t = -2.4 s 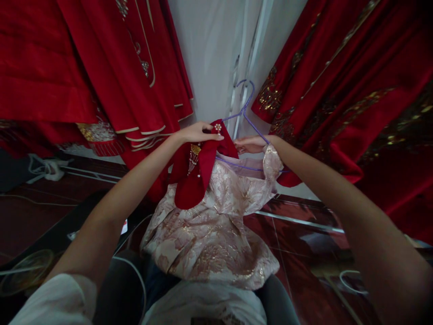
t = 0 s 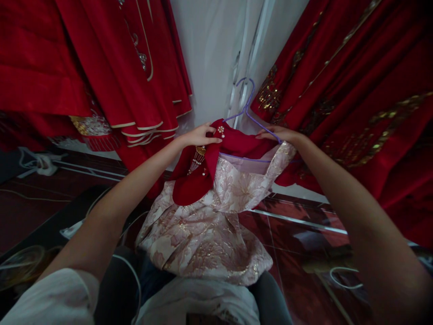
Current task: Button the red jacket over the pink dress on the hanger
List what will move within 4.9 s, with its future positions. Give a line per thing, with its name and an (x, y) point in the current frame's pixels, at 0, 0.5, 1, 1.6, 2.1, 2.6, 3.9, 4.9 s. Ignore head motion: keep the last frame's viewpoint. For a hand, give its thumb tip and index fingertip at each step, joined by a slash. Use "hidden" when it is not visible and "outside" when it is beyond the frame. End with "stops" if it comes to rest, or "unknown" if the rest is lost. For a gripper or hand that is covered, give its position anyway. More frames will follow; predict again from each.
red jacket with jeweled buttons: (212, 153) (221, 151) (226, 153) (232, 159) (232, 158) (231, 159) (233, 159) (235, 164)
pink brocade dress: (208, 221) (207, 234) stops
purple wire hanger: (245, 127) (246, 127) (246, 128) (244, 113) stops
left hand: (221, 142)/(218, 141) (223, 143)/(222, 143) (224, 144)/(220, 144) (224, 157)/(220, 155) (223, 164)/(220, 163) (222, 159)/(220, 156) (231, 162)/(230, 164) (226, 167)/(231, 174)
right hand: (258, 138)/(258, 138) (294, 141)/(288, 138) (293, 145)/(296, 143) (237, 154)/(241, 149) (231, 157)/(238, 151) (232, 162)/(234, 156) (235, 160)/(233, 149) (244, 180)/(244, 171)

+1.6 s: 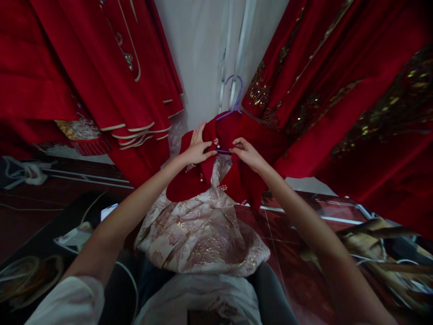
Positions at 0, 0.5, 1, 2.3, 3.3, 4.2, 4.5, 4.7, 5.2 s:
left hand: (217, 154)/(213, 152) (216, 161)/(213, 160) (215, 156)/(212, 153) (224, 158)/(223, 160) (219, 163)/(225, 170) (196, 164)/(197, 161) (198, 164)/(197, 160) stops
right hand: (229, 150)/(232, 145) (223, 153)/(230, 147) (224, 158)/(226, 152) (227, 156)/(225, 146) (237, 175)/(236, 167) (211, 164)/(211, 162) (208, 163)/(207, 161) (207, 161)/(205, 159) (207, 160)/(204, 158)

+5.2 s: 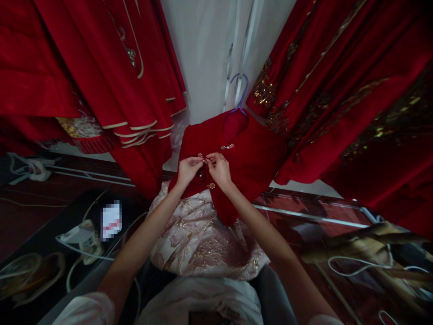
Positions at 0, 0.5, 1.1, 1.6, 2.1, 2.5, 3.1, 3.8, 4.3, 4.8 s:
left hand: (204, 163)/(203, 160) (206, 160)/(204, 160) (194, 171)/(199, 172) (201, 173)/(200, 178) (207, 169)/(206, 178) (208, 185)/(206, 183) (203, 180)/(203, 177) (201, 178)/(202, 178) (203, 180)/(203, 176) (203, 181)/(203, 177)
right hand: (210, 161)/(207, 158) (210, 160)/(208, 158) (222, 183)/(219, 183) (213, 192)/(214, 186) (218, 185)/(223, 184) (223, 182)/(229, 180) (205, 185)/(212, 182) (208, 182)/(210, 181) (208, 178)/(209, 177) (209, 176)/(209, 175)

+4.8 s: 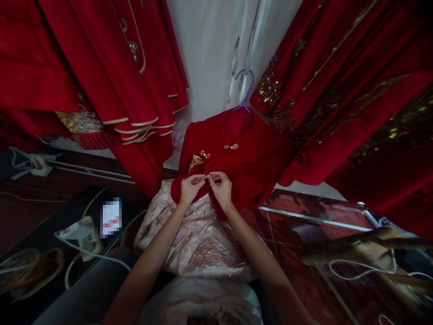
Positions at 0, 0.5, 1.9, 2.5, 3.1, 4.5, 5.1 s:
left hand: (205, 180)/(205, 176) (201, 178)/(202, 175) (207, 181)/(206, 178) (207, 186)/(209, 185) (203, 157)/(205, 156) (229, 151)/(231, 148) (236, 153)/(235, 152)
right hand: (211, 175)/(210, 174) (217, 179)/(217, 177) (213, 183)/(212, 179) (210, 188)/(211, 181) (213, 185)/(215, 180) (221, 197)/(223, 193) (226, 199)/(227, 195)

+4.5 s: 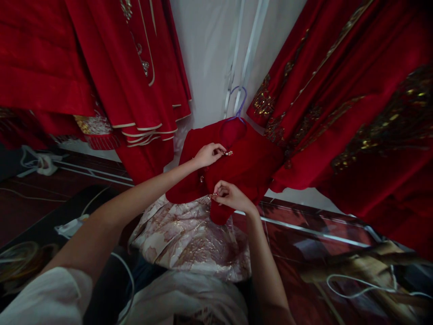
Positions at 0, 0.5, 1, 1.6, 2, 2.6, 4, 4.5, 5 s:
red jacket with jeweled buttons: (225, 167) (228, 168) (226, 169) (224, 170) (223, 167) (229, 151) (176, 173) stops
pink brocade dress: (194, 233) (194, 233) (194, 233) (194, 233) (194, 233) (200, 216) stops
right hand: (213, 198)/(216, 194) (217, 200)/(219, 196) (215, 200)/(218, 197) (224, 147)/(228, 143) (222, 142)/(246, 138) (253, 145)/(259, 151) (284, 165)/(276, 166) (263, 162)/(261, 161) (294, 163)/(287, 163)

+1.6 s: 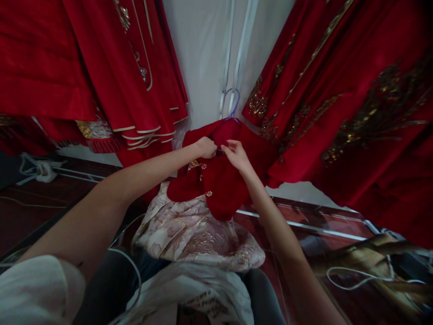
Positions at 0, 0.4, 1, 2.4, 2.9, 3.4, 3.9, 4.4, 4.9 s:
red jacket with jeweled buttons: (221, 167) (220, 165) (225, 149) (175, 172) stops
pink brocade dress: (198, 229) (198, 229) (200, 213) stops
right hand: (220, 146)/(225, 142) (219, 141)/(242, 137) (249, 143)/(254, 148) (278, 160)/(271, 162) (258, 158)/(256, 158) (288, 158)/(282, 159) (269, 139)/(267, 138) (264, 135)/(263, 136) (265, 134)/(264, 135)

